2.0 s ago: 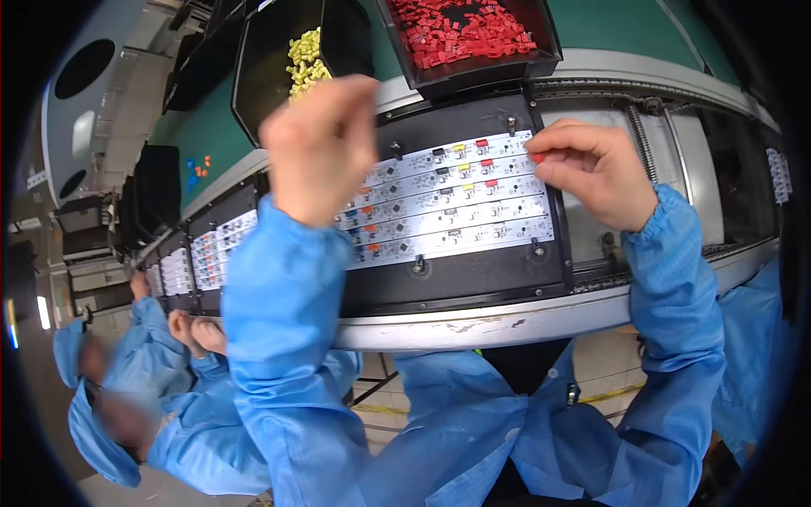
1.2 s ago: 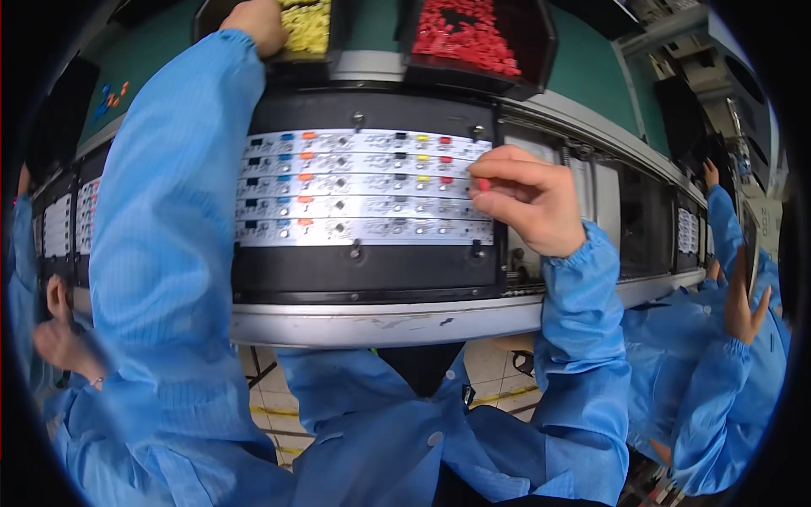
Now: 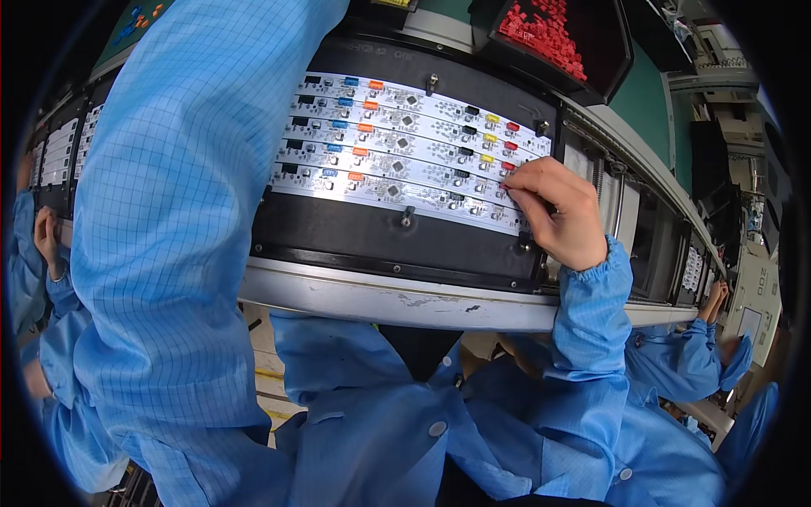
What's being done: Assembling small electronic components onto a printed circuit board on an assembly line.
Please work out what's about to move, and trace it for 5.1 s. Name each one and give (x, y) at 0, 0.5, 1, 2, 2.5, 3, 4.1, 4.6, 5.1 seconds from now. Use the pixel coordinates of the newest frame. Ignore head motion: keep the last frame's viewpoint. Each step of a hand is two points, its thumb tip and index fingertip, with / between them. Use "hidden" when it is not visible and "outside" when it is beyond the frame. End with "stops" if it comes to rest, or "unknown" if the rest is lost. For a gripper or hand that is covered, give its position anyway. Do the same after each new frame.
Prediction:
small yellow connector: hidden hidden (491, 144) (481, 165) hidden hidden hidden (485, 174) (485, 174)
left hand: outside outside (634, 158)/(644, 147) (595, 177)/(600, 175) (587, 178)/(597, 178) (571, 186)/(592, 179) (582, 176)/(603, 175) outside outside
right hand: (519, 193)/(511, 182) (509, 199)/(505, 185) (621, 40)/(611, 35) (591, 35)/(596, 25) (595, 22)/(601, 9) (587, 17)/(592, 4) (609, 20)/(602, 0) (555, 207)/(550, 188) (520, 207)/(512, 194)

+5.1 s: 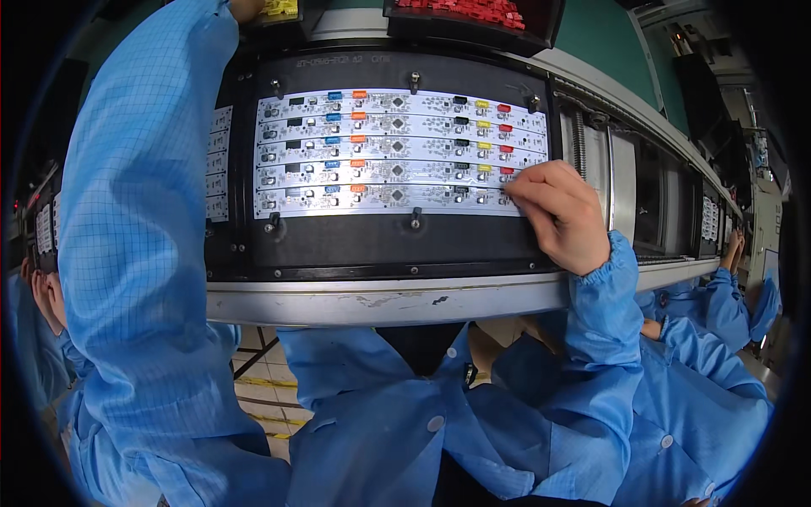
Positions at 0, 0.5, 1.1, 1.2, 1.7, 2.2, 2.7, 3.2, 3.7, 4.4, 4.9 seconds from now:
black carrier with white circuit boards: (411, 153) (411, 153) (411, 153) (411, 153) (411, 153) (411, 153) (411, 153) (411, 153) (411, 153) (411, 153) (504, 150)
small yellow connector: hidden hidden (412, 181) (417, 186) (456, 183) (466, 228) (509, 194) (515, 192) (513, 193) (643, 209) (643, 209)
left hand: (249, 10)/(244, 1) outside (576, 182)/(579, 150) (597, 198)/(596, 168) (610, 199)/(614, 191) (639, 233)/(642, 191) (386, 317)/(394, 306) (342, 314)/(339, 308) (328, 317)/(329, 303) (315, 330)/(307, 329) (154, 279)/(145, 270)
right hand: (525, 198)/(515, 187) (526, 201)/(514, 186) (613, 174)/(613, 159) (622, 177)/(623, 163) (640, 182)/(644, 171) (628, 262)/(647, 231) (510, 217)/(507, 198) (458, 200)/(444, 187) (449, 200)/(422, 168) (390, 282)/(387, 263) (487, 290)/(498, 287)

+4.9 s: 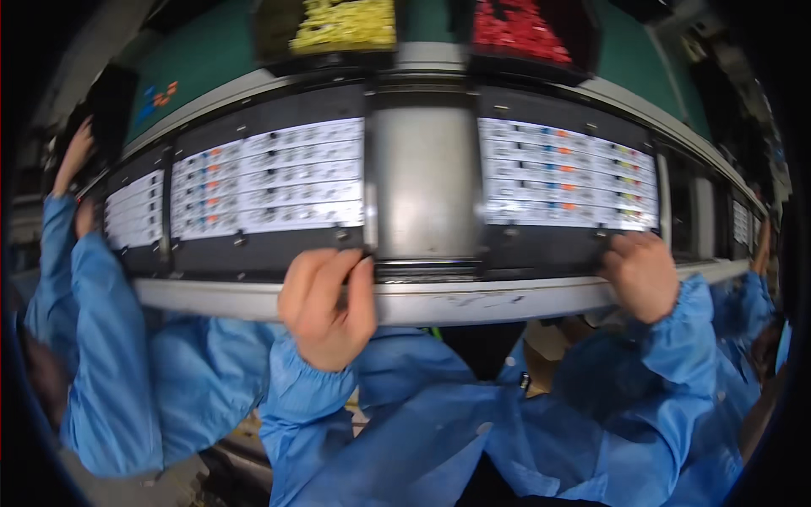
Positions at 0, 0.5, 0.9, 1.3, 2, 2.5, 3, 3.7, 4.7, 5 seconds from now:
black carrier with white circuit boards: (580, 175) (647, 189) stops
black carrier with white circuit boards: (260, 180) (250, 183) (256, 184) (319, 174) (365, 167) stops
small red connector: hidden hidden hidden hidden hidden hidden (565, 1) hidden (447, 121) (445, 135)
small yellow connector: hidden hidden hidden hidden hidden hidden outside (437, 73) (378, 73) (360, 107)
left hand: (357, 263)/(354, 253) (370, 267)/(355, 275) (368, 278)/(347, 296) (484, 320)/(458, 324) (361, 11)/(348, 8) outside outside (429, 73)/(433, 65) (371, 70)/(385, 57) (352, 104)/(369, 94)
right hand: (607, 274)/(616, 269) (503, 293)/(507, 271) (527, 284)/(552, 280) (521, 2)/outside (499, 4)/outside (545, 19)/(536, 3) outside (489, 105)/(479, 88) (462, 123)/(447, 111) (464, 138)/(446, 127)

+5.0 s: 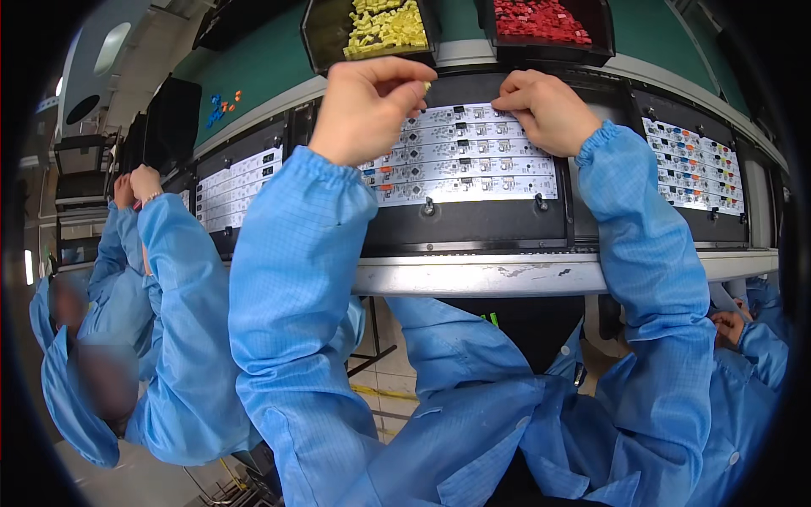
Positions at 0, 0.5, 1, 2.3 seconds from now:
small red connector: (497, 108) (508, 95) (518, 89) (504, 89)
small yellow connector: (427, 85) (479, 70) (504, 81) (485, 90)
left hand: (421, 84)/(432, 77) (472, 73)/(475, 64) (498, 80)/(502, 70) (455, 53)/(462, 44)
right hand: (512, 109)/(497, 101) (523, 95)/(508, 88) (544, 97)/(518, 83) (519, 81)/(505, 72)

